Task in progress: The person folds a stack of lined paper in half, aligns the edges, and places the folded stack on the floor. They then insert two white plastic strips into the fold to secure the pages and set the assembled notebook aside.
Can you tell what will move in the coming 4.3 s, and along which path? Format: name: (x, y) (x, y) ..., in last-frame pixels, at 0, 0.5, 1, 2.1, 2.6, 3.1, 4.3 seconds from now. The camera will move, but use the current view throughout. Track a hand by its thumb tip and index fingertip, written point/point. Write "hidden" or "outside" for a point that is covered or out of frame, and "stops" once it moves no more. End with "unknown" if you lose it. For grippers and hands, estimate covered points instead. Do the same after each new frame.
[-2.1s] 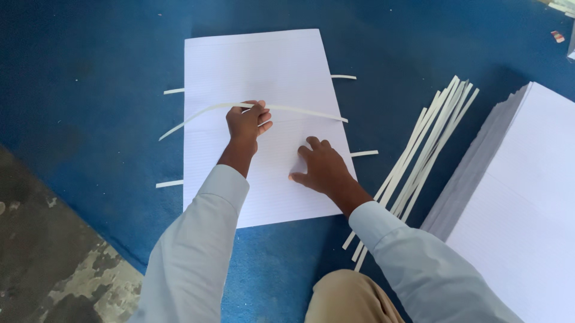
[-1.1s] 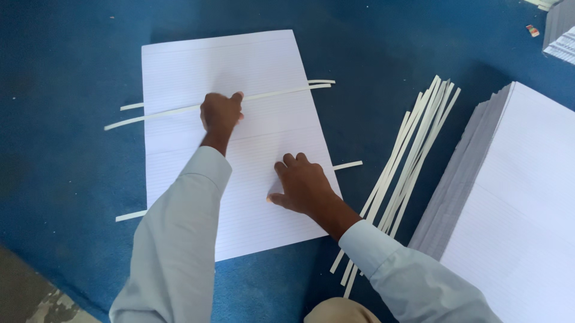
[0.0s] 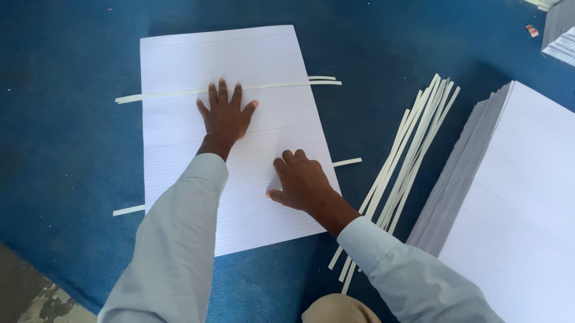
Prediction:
white plastic strip: hidden hidden hidden hidden hidden (389, 177) (377, 178)
bunch of white plastic strips: (402, 170) (402, 170) (402, 170) (406, 175) (408, 179) (410, 178) (418, 180)
left hand: (255, 103)/(238, 85) (260, 105)/(237, 83) (257, 101)/(236, 81) (301, 183)/(298, 165) (331, 184)/(331, 176) (355, 179)/(357, 170) (341, 179)/(339, 182)
right hand: (271, 198)/(282, 169) (272, 199)/(283, 169) (270, 196)/(282, 169) (377, 201)/(372, 186) (373, 213)/(368, 204) (373, 214)/(373, 208) (384, 188)/(380, 181)

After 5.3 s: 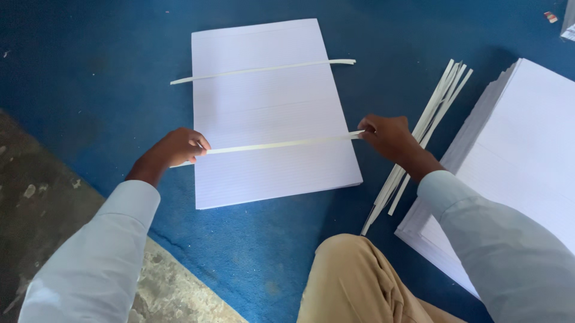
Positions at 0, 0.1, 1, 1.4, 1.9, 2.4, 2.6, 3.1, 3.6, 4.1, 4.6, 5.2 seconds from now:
left hand: (204, 152)/(208, 149) (199, 154)/(200, 149) (200, 154)/(180, 135) (218, 160)/(215, 145) (207, 173)/(187, 172) (220, 181)/(207, 182) (225, 188)/(205, 182) (225, 190)/(200, 153) (226, 192)/(200, 157) (231, 175)/(212, 139) (321, 155)/(317, 124) (457, 219)/(458, 190)
right hand: (361, 134)/(364, 130) (356, 134)/(361, 127) (351, 131)/(353, 119) (347, 145)/(350, 132) (352, 152)/(363, 161) (348, 155)/(359, 166) (347, 159)/(359, 162) (349, 160)/(356, 139) (351, 159)/(357, 138) (355, 153)/(367, 129) (410, 164)/(421, 139) (548, 250)/(565, 231)

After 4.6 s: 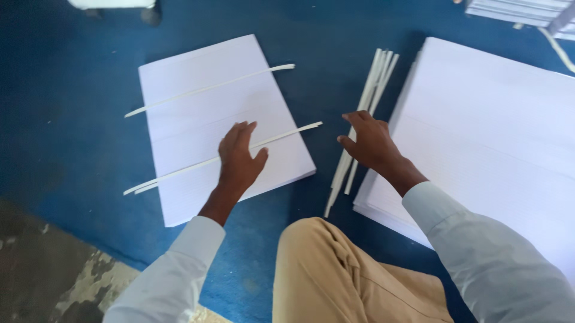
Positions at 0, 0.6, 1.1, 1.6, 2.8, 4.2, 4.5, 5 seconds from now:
thick stack of lined paper: (481, 144) (481, 144) (481, 144) (459, 138) (463, 138) (476, 143) (480, 144) (481, 144)
left hand: (265, 151)/(253, 124) (389, 177)/(385, 152) (386, 183)/(371, 153) (386, 191)/(371, 170) (392, 201)/(374, 189) (562, 288)/(560, 265) (569, 285)/(557, 270) (563, 275)/(557, 269)
right hand: (342, 140)/(347, 117) (468, 185)/(479, 165) outside (569, 241)/(573, 238) (563, 249)/(571, 263) outside outside outside

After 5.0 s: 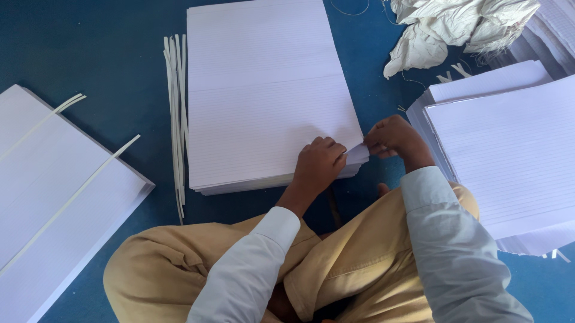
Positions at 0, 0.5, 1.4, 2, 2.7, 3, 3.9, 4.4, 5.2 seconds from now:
left hand: (345, 155)/(342, 153) (347, 161)/(349, 152) (345, 160)/(348, 150) (344, 161)/(348, 151) (348, 165)/(349, 152) (339, 158)/(335, 146) (214, 132)/(199, 138) (216, 137)/(192, 136) (214, 134)/(200, 141)
right hand: (367, 141)/(371, 141) (366, 142)/(367, 145) (367, 144)/(368, 147) (368, 146)/(369, 148) (365, 147)/(366, 149) (370, 137)/(371, 141) (333, 113)/(345, 117) (328, 120)/(352, 107) (335, 119)/(345, 107)

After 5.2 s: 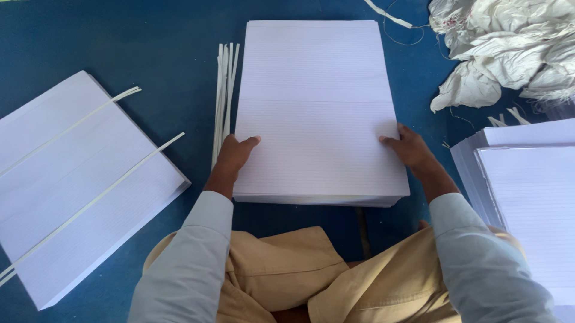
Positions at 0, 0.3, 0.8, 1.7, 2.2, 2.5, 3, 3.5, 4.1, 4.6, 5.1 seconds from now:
left hand: (259, 139)/(242, 143) (265, 143)/(237, 141) (267, 146)/(238, 141) (254, 115)/(232, 108) (260, 122)/(229, 105) (261, 124)/(228, 109) (256, 117)/(232, 110) (250, 134)/(237, 142) (258, 147)/(233, 133) (252, 210)/(243, 145) (248, 204)/(245, 147)
right hand: (381, 139)/(392, 127) (379, 140)/(395, 125) (377, 140)/(400, 126) (378, 113)/(382, 111) (370, 116)/(392, 102) (368, 115)/(391, 100) (369, 114)/(394, 101) (375, 133)/(384, 145) (390, 149)/(402, 155) (392, 196)/(407, 169) (385, 205)/(402, 165)

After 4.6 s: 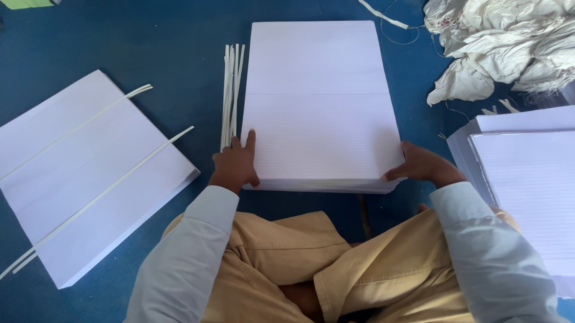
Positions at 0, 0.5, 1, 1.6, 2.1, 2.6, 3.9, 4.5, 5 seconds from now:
left hand: (258, 190)/(251, 131) (255, 185)/(253, 134) (261, 187)/(241, 132) (270, 140)/(253, 148) (250, 132)/(243, 145) (236, 155)/(223, 152) (228, 144)/(222, 147) (227, 141)/(220, 146) (236, 151)/(225, 147)
right hand: (388, 179)/(402, 156) (381, 187)/(397, 152) (379, 162)/(398, 162) (385, 159)/(395, 167) (383, 157)/(398, 168) (384, 153)/(396, 153) (383, 156)/(402, 152) stops

